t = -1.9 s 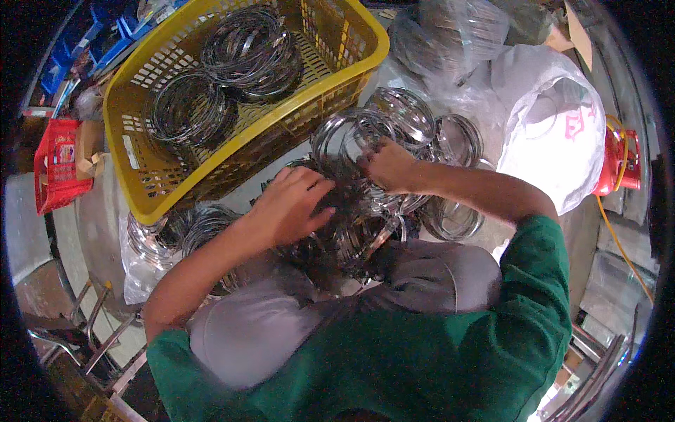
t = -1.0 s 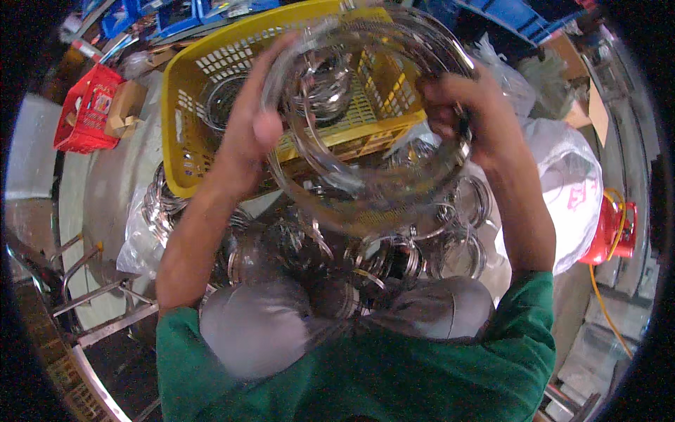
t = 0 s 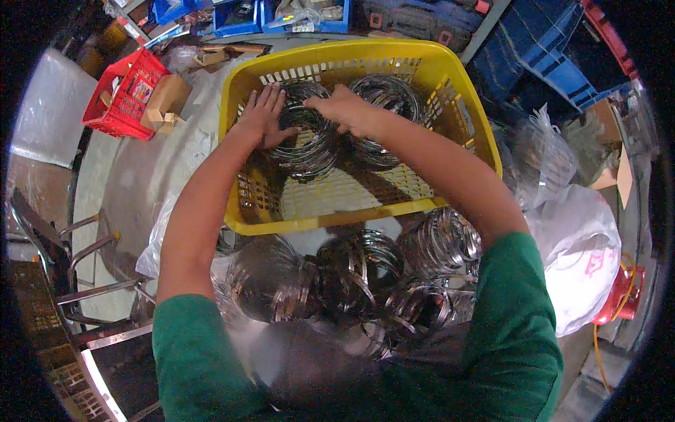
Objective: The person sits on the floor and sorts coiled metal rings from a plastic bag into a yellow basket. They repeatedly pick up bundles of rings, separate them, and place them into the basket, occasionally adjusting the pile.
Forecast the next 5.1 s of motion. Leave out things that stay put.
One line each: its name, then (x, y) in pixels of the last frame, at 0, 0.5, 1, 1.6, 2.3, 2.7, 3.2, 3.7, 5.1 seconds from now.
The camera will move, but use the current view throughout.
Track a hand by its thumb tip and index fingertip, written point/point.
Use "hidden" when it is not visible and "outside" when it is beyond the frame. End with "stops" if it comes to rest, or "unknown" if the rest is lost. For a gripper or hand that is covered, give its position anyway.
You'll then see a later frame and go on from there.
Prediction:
bundle of steel hose clamp rings: (441, 241) (441, 241) (441, 241) (441, 241) (441, 241) (442, 243) (475, 254) (544, 247) (385, 99)
left hand: (294, 130)/(279, 89) (286, 116)/(268, 83) (317, 139)/(314, 94) (326, 184)/(326, 144) (391, 333)/(399, 320) (382, 341)/(396, 327) (421, 283)/(414, 270) (495, 246)/(489, 168) (380, 73)/(349, 55)
right hand: (306, 103)/(328, 97) (301, 140)/(304, 115) (422, 135)/(427, 128) (437, 170)/(443, 154) (423, 258)/(429, 258) (412, 277)/(417, 260) (480, 270)/(477, 254) (574, 345)/(575, 312) (402, 72)/(422, 57)

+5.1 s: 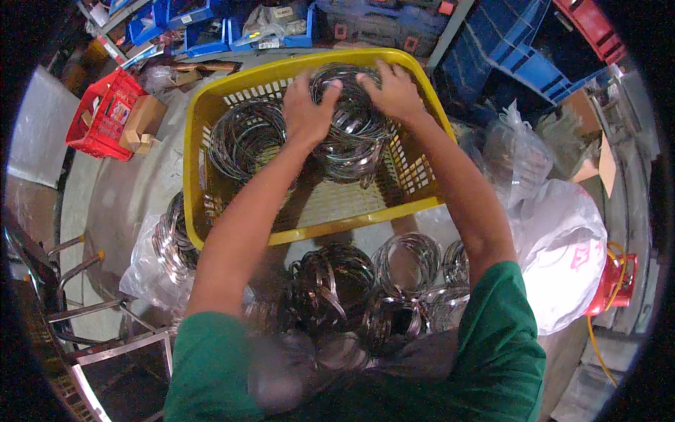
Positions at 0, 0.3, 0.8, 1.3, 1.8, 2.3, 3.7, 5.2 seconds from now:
bundle of steel hose clamp rings: (407, 264) (407, 264) (407, 264) (403, 269) (409, 271) (434, 259) (231, 109) (254, 125)
left hand: (336, 85)/(307, 69) (337, 82)/(318, 61) (378, 104)/(366, 59) (395, 189)/(393, 143) (397, 246)/(405, 223) (396, 266)/(403, 238) (171, 80)/(190, 82) (225, 113)/(206, 108)
right hand: (361, 82)/(384, 64) (351, 87)/(371, 64) (399, 289)/(411, 280) (371, 297)/(371, 282) (383, 295)/(377, 300) (454, 284)/(437, 278) (263, 58)/(256, 73) (245, 112)/(255, 72)

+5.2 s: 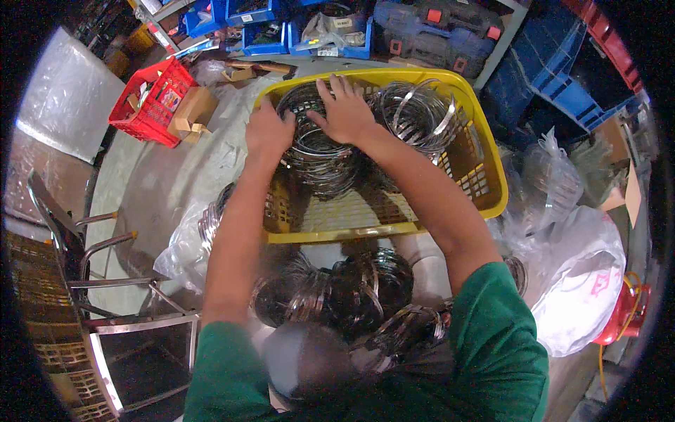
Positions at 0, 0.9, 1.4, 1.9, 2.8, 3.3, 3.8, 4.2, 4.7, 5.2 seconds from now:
bundle of steel hose clamp rings: (499, 276) (499, 276) (499, 276) (499, 276) (489, 280) (475, 283) (498, 268) (506, 261) (513, 257) (547, 165)
left hand: (290, 109)/(270, 102) (337, 131)/(305, 83) (298, 105)/(281, 78) (355, 135)/(363, 100) (424, 172)/(396, 161) (416, 178)/(411, 163) (464, 171)/(455, 162) (517, 308)/(505, 238) (532, 316)/(525, 270) (497, 132)/(484, 101)
right hand: (311, 111)/(323, 75) (371, 110)/(387, 67) (371, 119)/(387, 75) (455, 99)/(460, 76) (476, 279)/(477, 281) (491, 287)/(494, 276) (517, 278)/(514, 261) (518, 300)/(521, 271) (534, 288)/(534, 269) (548, 235)/(551, 184)

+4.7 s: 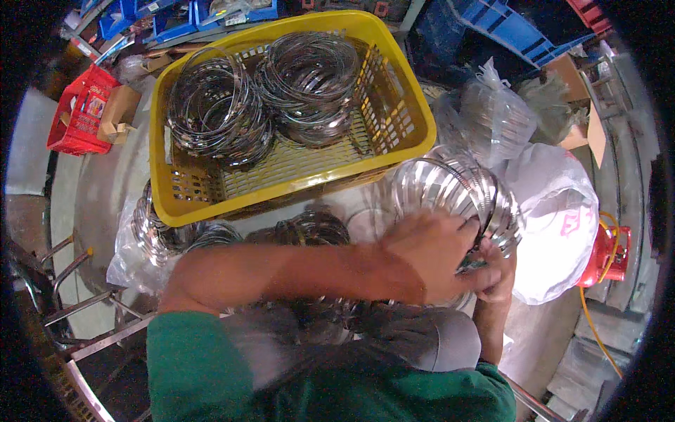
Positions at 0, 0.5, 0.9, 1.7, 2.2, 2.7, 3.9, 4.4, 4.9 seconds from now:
bundle of steel hose clamp rings: (456, 206) (475, 89) (326, 22) (306, 61) stops
small bundle of steel hose clamp rings: hidden hidden hidden hidden (341, 299) (341, 299) (302, 323) (338, 296) (215, 150)
thick bundle of steel hose clamp rings: (309, 251) (309, 251) (309, 251) (309, 251) (309, 251) (314, 252) (359, 250) (372, 246) (383, 243)
left hand: (485, 278)/(470, 221) (404, 60)/(387, 30) (222, 32)/(205, 13) (287, 22)/(273, 10) (324, 137)/(329, 99) (265, 292)/(319, 265) (268, 331)/(287, 314) (266, 306)/(278, 268) (194, 157)/(188, 125)
right hand: (485, 242)/(484, 218) (481, 173)/(479, 106) (308, 80)/(303, 63) (293, 45)/(309, 22) (353, 258)/(342, 239) (330, 228)/(340, 232) (382, 259)/(376, 223) (397, 271)/(383, 241) (397, 280)/(379, 256)

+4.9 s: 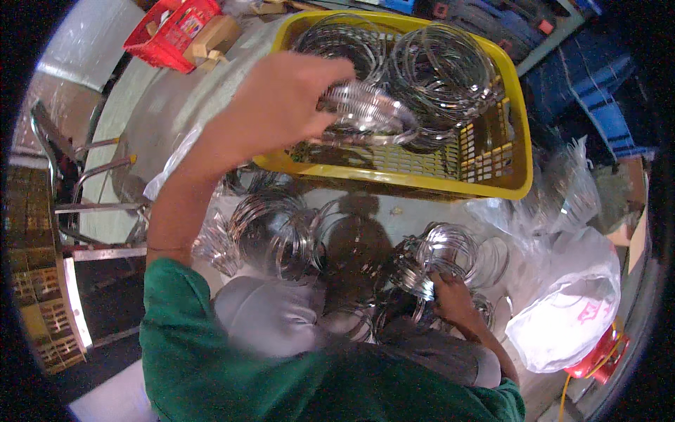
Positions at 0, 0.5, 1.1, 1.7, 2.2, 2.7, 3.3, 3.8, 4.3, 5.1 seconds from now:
small bundle of steel hose clamp rings: (361, 114) (337, 154) (343, 154) hidden hidden (343, 157) (340, 159) (337, 162) hidden hidden
thick bundle of steel hose clamp rings: (435, 262) (436, 258) (454, 285) (564, 193) (442, 120) (484, 76) (385, 118) (389, 129) (334, 140) (324, 146)
left hand: (335, 111)/(346, 77) (328, 148)/(332, 135) (331, 146)/(320, 128) (472, 168)/(518, 65) (334, 157)/(344, 127) (319, 178)/(319, 164) (342, 174)/(334, 172) (345, 174)/(338, 176) (306, 135)/(296, 125) (352, 98)/(377, 75)
right hand: (435, 300)/(430, 273) (429, 301)/(430, 274) (470, 305)/(478, 285) (575, 223)/(599, 151) (443, 178)/(446, 123) (517, 128)/(544, 75) (373, 138)/(387, 115) (364, 143)/(371, 129) (302, 154)/(295, 149) (326, 164)/(301, 148)

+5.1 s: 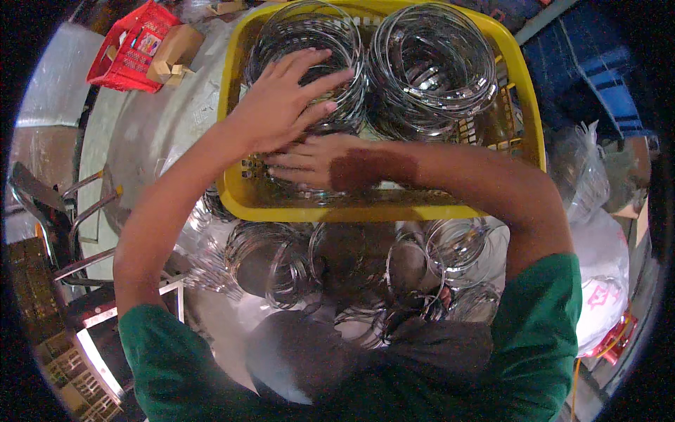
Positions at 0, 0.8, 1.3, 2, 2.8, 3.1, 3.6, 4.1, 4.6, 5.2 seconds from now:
thick bundle of steel hose clamp rings: (306, 169) (348, 158) stops
bundle of steel hose clamp rings: (460, 248) (460, 248) (452, 235) (434, 258) (501, 314) (542, 335) (530, 258) (524, 124) (447, 148) (438, 171)
left hand: (328, 111)/(355, 79) (292, 183)/(329, 160) (303, 161)/(335, 125) (487, 270)/(519, 230) (477, 342)/(508, 290) (522, 359)/(554, 296) (539, 219)/(524, 194) (446, 76)/(443, 39) (384, 171)/(402, 122) (424, 190)/(425, 155)
right hand: (312, 183)/(281, 172) (518, 239)/(507, 221) (462, 234)/(470, 205) (465, 258)/(468, 237) (503, 326)/(510, 292) (548, 367)/(566, 286) (589, 299)/(561, 217) (556, 223)/(621, 108) (488, 197)/(501, 104) (547, 215)/(553, 184)

